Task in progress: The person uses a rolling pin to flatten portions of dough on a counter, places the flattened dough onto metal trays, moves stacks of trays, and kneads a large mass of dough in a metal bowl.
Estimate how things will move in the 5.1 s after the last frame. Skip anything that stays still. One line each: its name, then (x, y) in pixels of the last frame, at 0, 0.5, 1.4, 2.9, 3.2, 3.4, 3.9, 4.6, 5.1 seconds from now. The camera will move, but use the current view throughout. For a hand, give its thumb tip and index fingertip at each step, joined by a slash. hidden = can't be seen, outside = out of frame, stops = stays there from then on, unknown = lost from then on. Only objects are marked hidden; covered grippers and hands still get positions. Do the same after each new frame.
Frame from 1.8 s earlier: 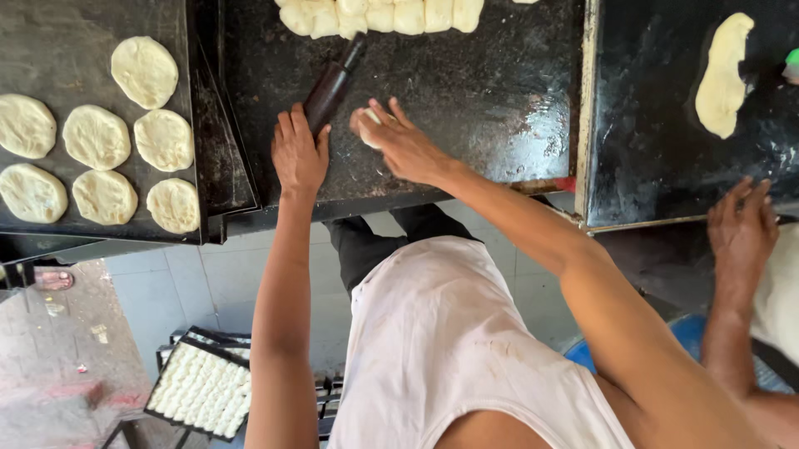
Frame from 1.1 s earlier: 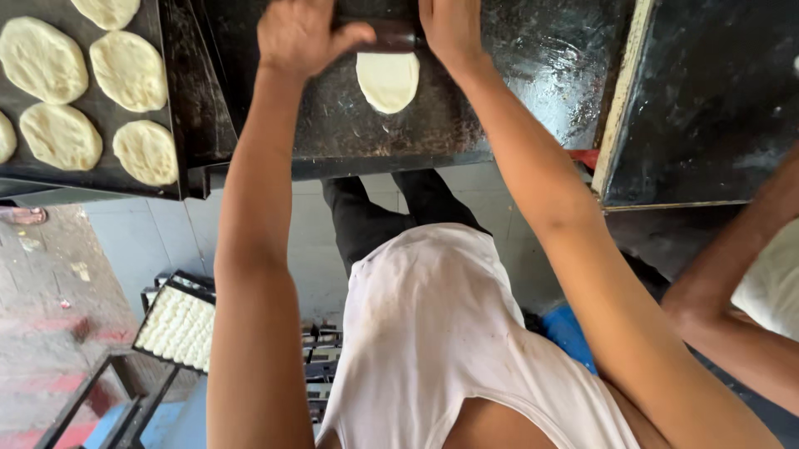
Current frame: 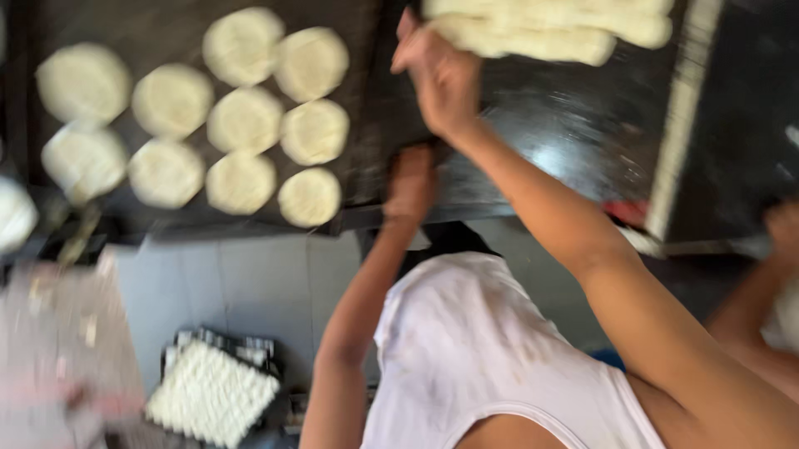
dark wooden rolling pin: (418, 147) (442, 126) (479, 137) hidden (446, 138) (440, 132) (444, 136) (479, 133) hidden
pale dough piece: hidden (561, 81) (478, 146) (168, 9) stops
pale dough piece: hidden hidden hidden hidden hidden (509, 122) (469, 141) (468, 144) (470, 163)
left hand: (436, 170)/(422, 149) (444, 147)/(417, 134) (469, 152)/(442, 133) (431, 167)/(426, 149) (438, 153)/(414, 133) (443, 153)/(415, 141) (443, 158)/(418, 144) (484, 166)/(463, 125) (437, 159)/(418, 137)
right hand: (428, 64)/(415, 70) (571, 103)/(572, 76) (521, 126)/(515, 115) (406, 105)/(406, 83) (582, 45)/(594, 16) (539, 137)/(542, 109) (492, 176)/(496, 131) (517, 98)/(516, 92) (451, 152)/(448, 147)

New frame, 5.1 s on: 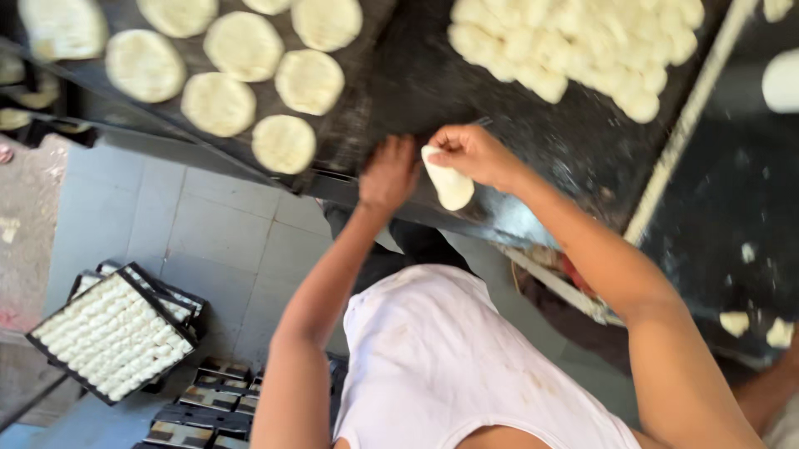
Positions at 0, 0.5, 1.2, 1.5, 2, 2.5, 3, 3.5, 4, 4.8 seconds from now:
dark wooden rolling pin: hidden hidden (432, 134) (432, 129) (479, 151) (431, 134) (430, 133) (433, 135) (435, 130) (484, 155)
pale dough piece: (448, 178) hidden hidden hidden hidden hidden outside stops
pale dough piece: hidden hidden (510, 157) (482, 136) (490, 152) (480, 163) outside outside stops
pale dough piece: hidden hidden hidden hidden hidden hidden hidden hidden (520, 145) (493, 147)
left hand: (418, 165)/(406, 138) (424, 175)/(420, 147) (424, 153)/(406, 129) (423, 153)/(405, 130) (466, 160)/(452, 128) (434, 164)/(412, 144) (426, 155)/(412, 127) (420, 157)/(408, 128) (427, 150)/(408, 125) (470, 163)/(453, 130)
right hand: (431, 155)/(430, 151) outside (501, 177)/(509, 150) (493, 148)/(475, 133) (522, 125)/(525, 109) (483, 155)/(496, 141) outside (519, 73)/(526, 59) (504, 174)/(527, 144) (528, 129)/(529, 121)

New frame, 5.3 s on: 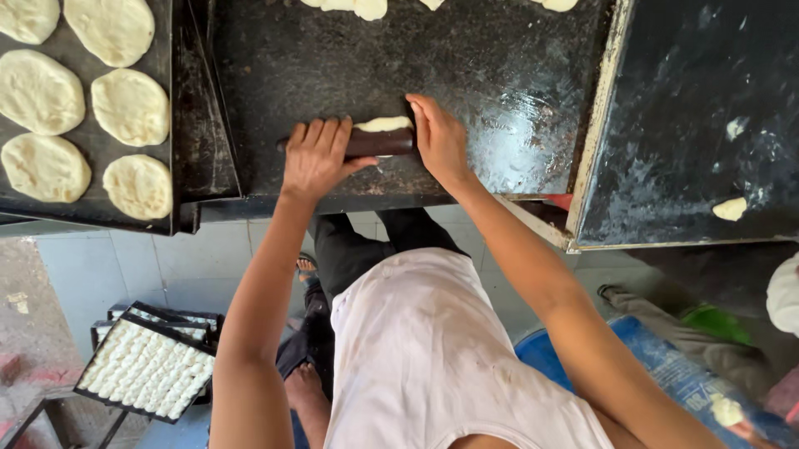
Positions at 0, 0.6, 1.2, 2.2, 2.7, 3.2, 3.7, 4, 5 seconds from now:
dark wooden rolling pin: (372, 142) (375, 177) (363, 180) (295, 159) (304, 146) (295, 125) (290, 121) (290, 117) (378, 102)
pale dough piece: (383, 131) (383, 126) (383, 125) outside outside stops
pale dough piece: hidden hidden hidden hidden hidden (399, 104) (442, 134) (400, 165) (414, 122)
left hand: (375, 162)/(345, 121) (359, 185)/(363, 162) (352, 177)/(332, 144) (316, 179)/(294, 151) (309, 168)/(278, 144) (302, 145)/(265, 134) (300, 142)/(262, 131) (299, 139)/(261, 128) (368, 106)/(333, 68)
right hand: (415, 106)/(411, 94) (392, 89)/(401, 73) (412, 142)/(415, 125) unknown

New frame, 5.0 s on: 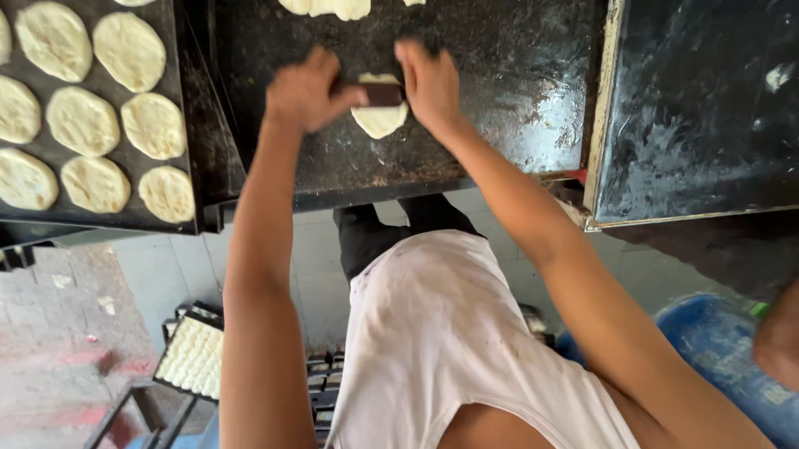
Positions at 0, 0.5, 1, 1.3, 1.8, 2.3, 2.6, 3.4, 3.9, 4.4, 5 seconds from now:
dark wooden rolling pin: (370, 95) (289, 121) (304, 141) (266, 145) (38, 170) (308, 124) (316, 123) (318, 123) (328, 97) (368, 97) hidden
pale dough piece: (380, 107) (373, 110) outside outside stops
pale dough piece: hidden hidden hidden hidden hidden outside (384, 110) (365, 67) (387, 119) (382, 113) (255, 147)
left hand: (364, 100)/(329, 68) (315, 144)/(284, 140) (328, 153)/(304, 129) (291, 158)/(263, 119) outside (323, 150)/(285, 118) (331, 148)/(297, 123) (331, 145)/(295, 119) (338, 121)/(306, 102) (369, 103)/(335, 72) (322, 149)/(299, 124)
right hand: (405, 54)/(403, 46) (364, 107)/(365, 93) outside outside (413, 57)/(413, 48) outside (401, 116)/(382, 96) (387, 81)/(359, 64) (373, 156)/(371, 119) (400, 45)/(399, 37) (240, 121)/(243, 115)

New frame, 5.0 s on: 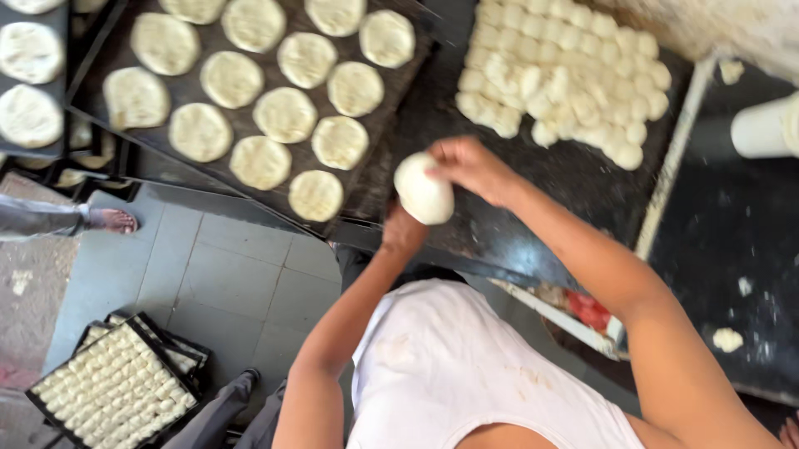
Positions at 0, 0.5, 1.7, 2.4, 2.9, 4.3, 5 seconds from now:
dark wooden rolling pin: hidden hidden (435, 199) (420, 198) (441, 192) (464, 172) (465, 203)
dark metal baking tray: (268, 69) (268, 69) (77, 113) outside outside hidden hidden
pale dough piece: (307, 60) (307, 60) (78, 32) outside hidden hidden hidden
pale dough piece: (253, 22) (253, 22) (24, 86) outside hidden hidden hidden
pale dough piece: (194, 5) (194, 5) outside hidden hidden hidden hidden
pale dough piece: hidden hidden hidden hidden (471, 87) (480, 202) (492, 193)
left hand: (430, 211)/(424, 186) (428, 209)/(428, 180) (97, 273)/(76, 268) outside (411, 229)/(421, 199) (461, 191)/(445, 169) (461, 217)/(446, 194)

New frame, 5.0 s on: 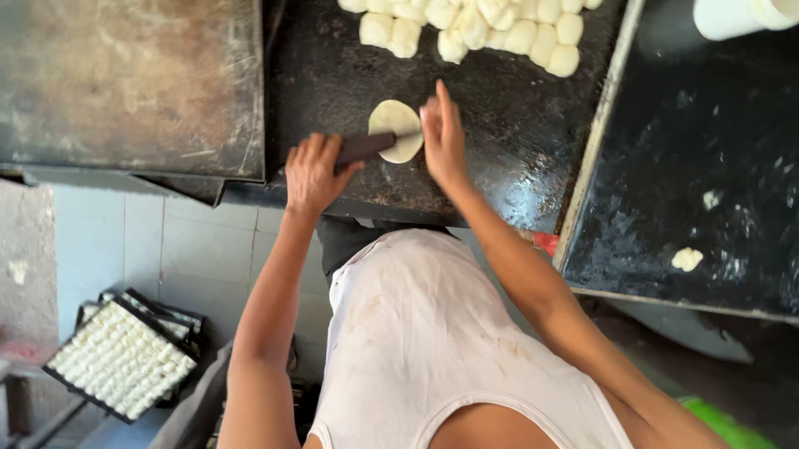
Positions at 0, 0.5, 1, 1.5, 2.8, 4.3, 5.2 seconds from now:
dark wooden rolling pin: (360, 147) (352, 143) (345, 140) (329, 118) (330, 105) (310, 165) (346, 139)
pale dough piece: (396, 131) (292, 166) (217, 136) (222, 130) stops
pale dough piece: hidden hidden hidden (388, 71) (397, 127) (391, 147) (114, 143)
left hand: (360, 164)/(337, 138) (332, 163)/(312, 139) (331, 165)/(318, 139) (329, 143)/(304, 122) (343, 120)/(311, 102) (325, 185)/(295, 178) (338, 171)/(332, 156)
right hand: (417, 120)/(427, 99) (286, 151)/(292, 150) (230, 151)/(227, 147) (403, 93)/(396, 72) (369, 178)/(380, 136) (383, 135)/(388, 134) (142, 160)/(144, 151)

